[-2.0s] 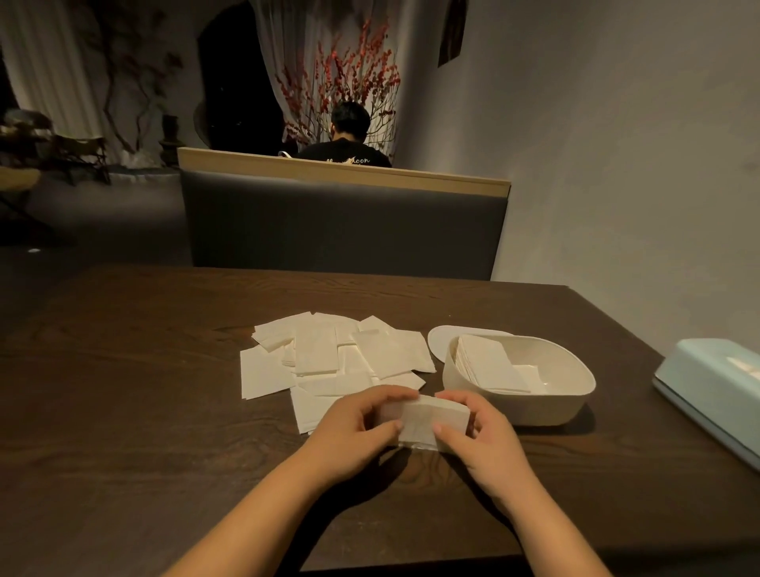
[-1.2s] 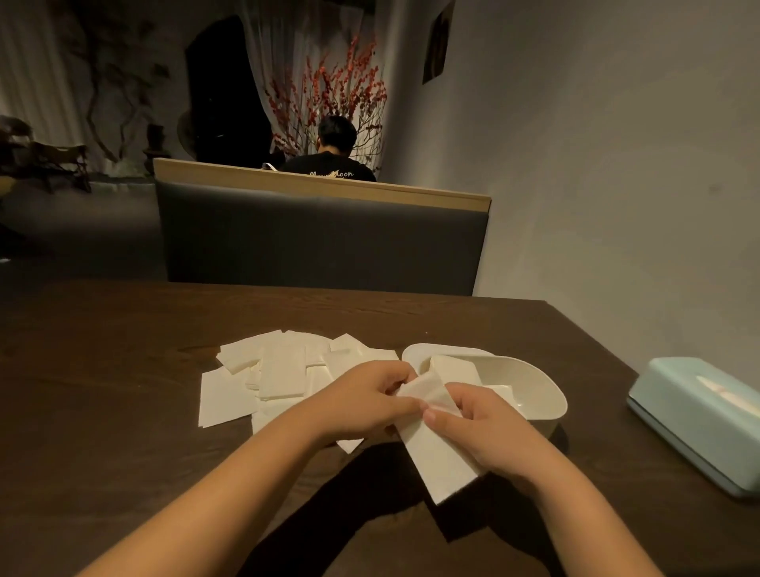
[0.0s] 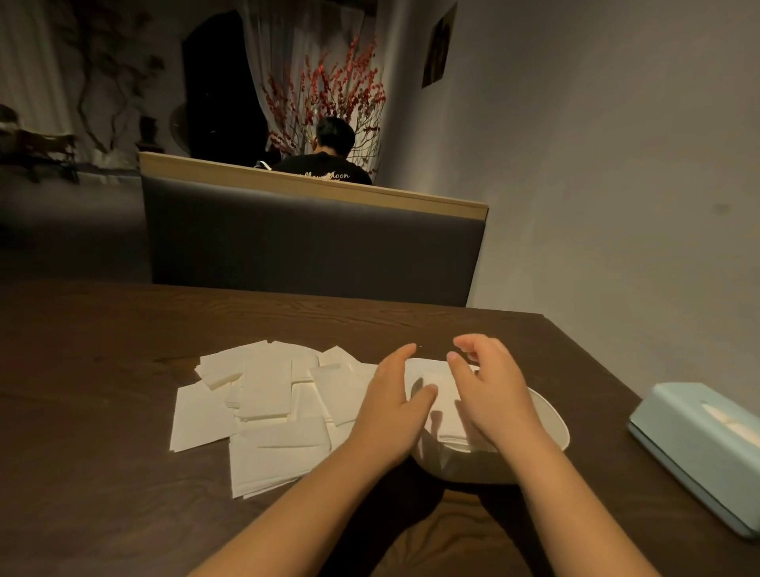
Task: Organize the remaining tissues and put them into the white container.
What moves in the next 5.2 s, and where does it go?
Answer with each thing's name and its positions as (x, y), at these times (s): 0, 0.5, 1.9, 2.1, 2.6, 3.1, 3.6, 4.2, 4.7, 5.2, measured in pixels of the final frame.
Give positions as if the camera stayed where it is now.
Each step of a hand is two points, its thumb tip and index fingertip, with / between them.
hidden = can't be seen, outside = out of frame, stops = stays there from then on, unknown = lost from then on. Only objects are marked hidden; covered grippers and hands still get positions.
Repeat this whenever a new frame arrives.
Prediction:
stack of white folded tissues: (342, 390) (342, 390) (295, 341) (300, 350) (307, 364) (317, 351) (259, 401) (264, 410) (195, 364) (199, 366)
left hand: (436, 374)/(419, 335) (313, 380)/(322, 371) (254, 341)/(280, 344) (213, 337)/(259, 339) (273, 365)/(267, 356) (246, 358)/(249, 378) (266, 372)/(280, 358) (272, 373)/(296, 386) (197, 355)/(208, 349) (199, 359)/(210, 343)
right hand: (449, 349)/(448, 335) (344, 379)/(333, 361) (315, 319)/(313, 308) (315, 335)/(311, 335) (325, 341)/(321, 343) (341, 330)/(333, 316) (281, 367)/(270, 361) (260, 373)/(267, 348) (308, 406)/(262, 392) (299, 371)/(274, 366)

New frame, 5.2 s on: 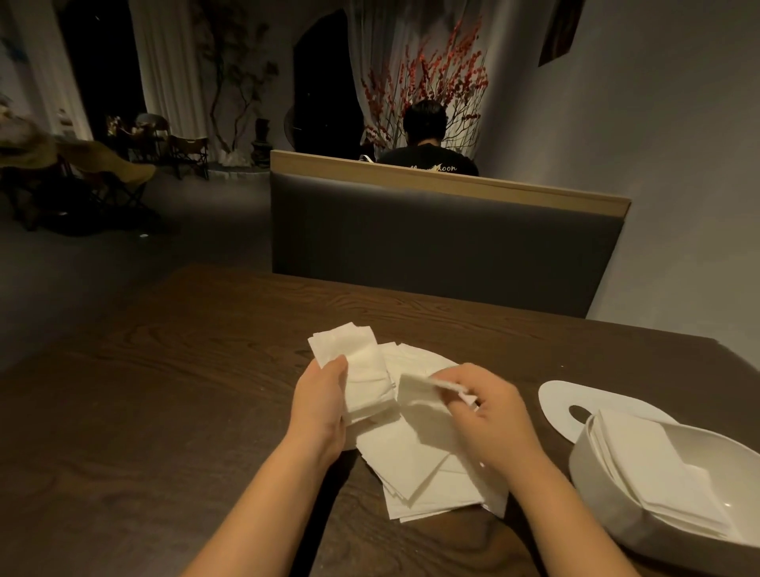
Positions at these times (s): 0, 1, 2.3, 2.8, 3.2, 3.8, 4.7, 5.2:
stack of white folded tissues: (353, 371) (514, 471) (564, 549) (569, 554) (584, 572) outside (660, 455) (660, 457)
left hand: (345, 361)/(356, 346) (494, 453)/(494, 418) (518, 542)/(547, 448) (540, 551)/(541, 450) (547, 542)/(539, 522) (654, 416)/(638, 369) (626, 406)/(584, 375) (527, 380)/(551, 362)
right hand: (448, 388)/(424, 380) (523, 488)/(532, 464) (552, 538)/(562, 486) (570, 545)/(568, 521) outside/(600, 567) (759, 466)/(746, 436) (661, 408)/(647, 410) (520, 400)/(512, 391)

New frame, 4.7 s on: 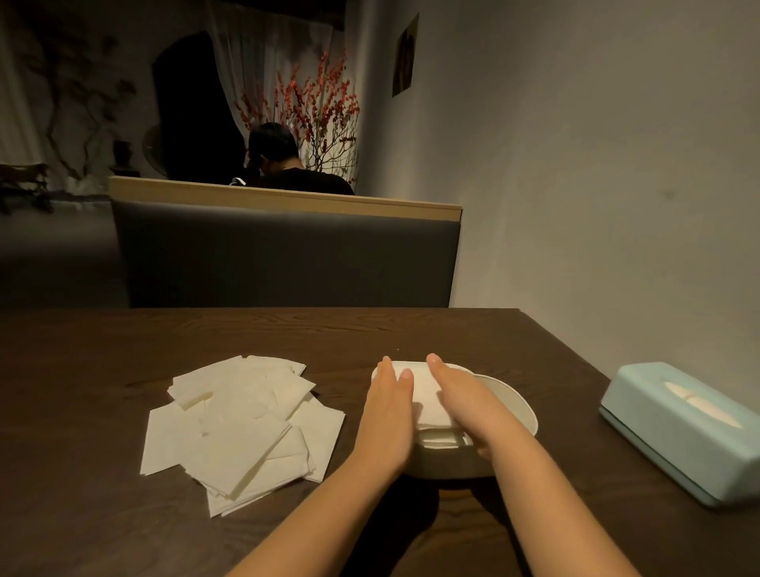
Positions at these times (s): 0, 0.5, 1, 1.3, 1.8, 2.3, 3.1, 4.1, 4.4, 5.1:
stack of white folded tissues: (237, 450) (237, 450) (237, 450) (241, 439) (223, 431) (169, 380) (157, 391) (199, 403) (264, 441) (306, 468)
left hand: (404, 365)/(385, 349) (316, 359)/(335, 340) (180, 397)/(193, 394) (254, 435)/(230, 421) (222, 425)/(202, 430) (174, 377)/(184, 370) (147, 374)/(173, 378) (195, 380)/(234, 388) (252, 436)/(259, 411) (289, 485)/(290, 408)
right hand: (428, 361)/(433, 367) (314, 377)/(303, 370) (286, 395)/(280, 387) (288, 404)/(297, 391) (269, 395)/(290, 357) (288, 378)/(294, 380) (277, 358)/(275, 352) (219, 422)/(238, 407) (298, 429)/(296, 416) (325, 486)/(335, 427)

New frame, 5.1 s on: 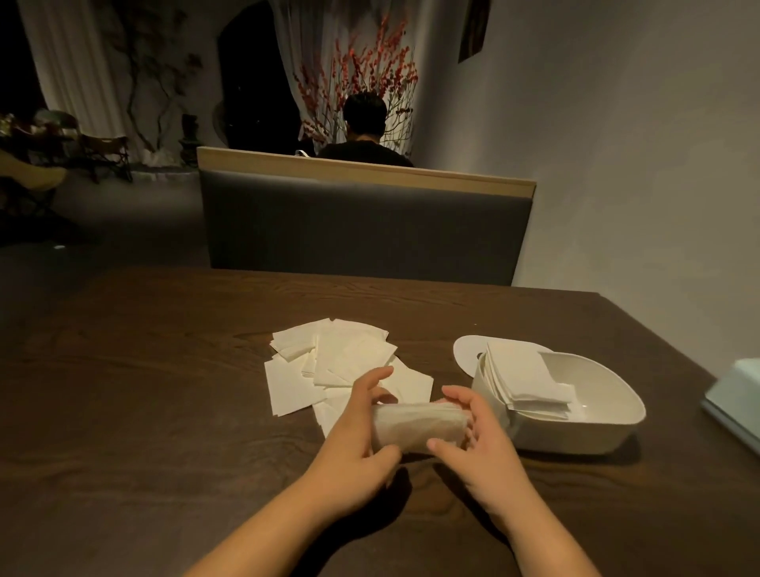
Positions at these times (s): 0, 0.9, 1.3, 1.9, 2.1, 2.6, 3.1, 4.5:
stack of white folded tissues: (419, 426) (411, 426) (429, 425) (439, 446) (446, 440) (446, 458) (532, 382) (516, 374)
left hand: (396, 440)/(400, 370) (391, 413)/(379, 371) (427, 398)/(397, 349) (420, 431)/(412, 385) (415, 436)/(423, 383) (442, 457)/(435, 436) (548, 369)/(549, 357) (478, 331)/(481, 336)
right hand: (425, 446)/(435, 392) (433, 438)/(431, 406) (418, 423)/(421, 388) (442, 448)/(450, 427) (456, 446)/(455, 426) (462, 456)/(472, 421) (535, 372)/(526, 361) (473, 328)/(472, 325)

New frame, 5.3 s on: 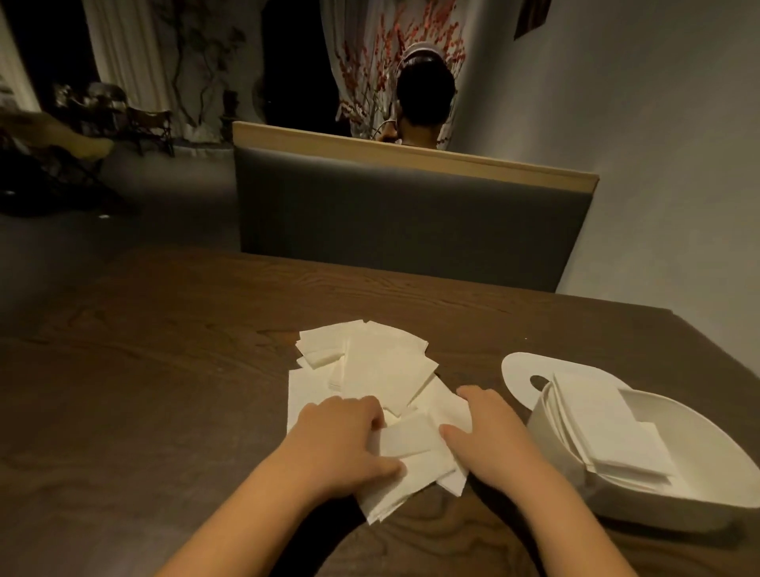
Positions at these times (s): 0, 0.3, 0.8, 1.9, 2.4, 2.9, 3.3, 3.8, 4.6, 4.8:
stack of white folded tissues: (404, 462) (384, 481) (369, 404) (391, 417) (410, 420) (414, 408) (476, 480) (481, 474) (477, 477) (484, 479)
left hand: (406, 461)/(388, 429) (392, 487)/(374, 451) (370, 402)/(394, 381) (384, 388)/(402, 386) (410, 394)/(420, 383) (400, 405)/(390, 375) (448, 467)/(449, 385) (459, 472)/(465, 396) (435, 445)/(453, 405) (450, 470)/(460, 401)
right hand: (441, 420)/(452, 388) (444, 430)/(456, 421) (452, 390)/(470, 363) (463, 373)/(456, 361) (445, 369)/(431, 379) (438, 413)/(439, 387) (474, 479)/(492, 431) (464, 475)/(485, 424) (482, 474)/(494, 432) (482, 470)/(495, 427)

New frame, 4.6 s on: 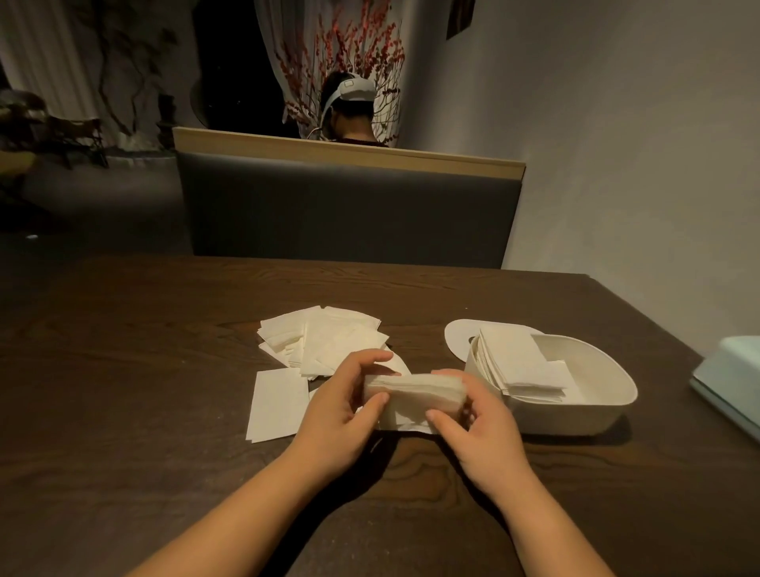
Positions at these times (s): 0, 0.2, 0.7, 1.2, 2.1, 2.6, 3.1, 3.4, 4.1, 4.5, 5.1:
stack of white folded tissues: (413, 402) (420, 406) (419, 408) (416, 407) (512, 364) (593, 334) (556, 370) (563, 373) stops
white folded tissue: (278, 404) (278, 404) (278, 404) (278, 404) (278, 404) (278, 404) (278, 404) (278, 404) (278, 404) (278, 404) (297, 407)
white folded tissue: (339, 403) (339, 403) (339, 403) (339, 403) (339, 403) (339, 403) (339, 403) (339, 403) (339, 403) (339, 403) (359, 393)
left hand: (384, 392)/(394, 353) (398, 410)/(400, 351) (397, 411)/(405, 357) (389, 406)/(396, 391) (483, 324)/(489, 326) (532, 316)/(512, 284) (542, 369)/(527, 341) (545, 351)/(531, 321) (372, 344)/(370, 349) (279, 371)/(255, 386) (297, 397)/(285, 365)
right hand: (426, 411)/(430, 373) (426, 409)/(434, 371) (434, 408)/(439, 370) (432, 415)/(434, 382) (506, 349)/(500, 331) (591, 332)/(586, 311) (571, 372)/(568, 364) (582, 347)/(565, 333) (370, 340)/(364, 342) (389, 358)/(383, 360) (366, 384)/(388, 371)

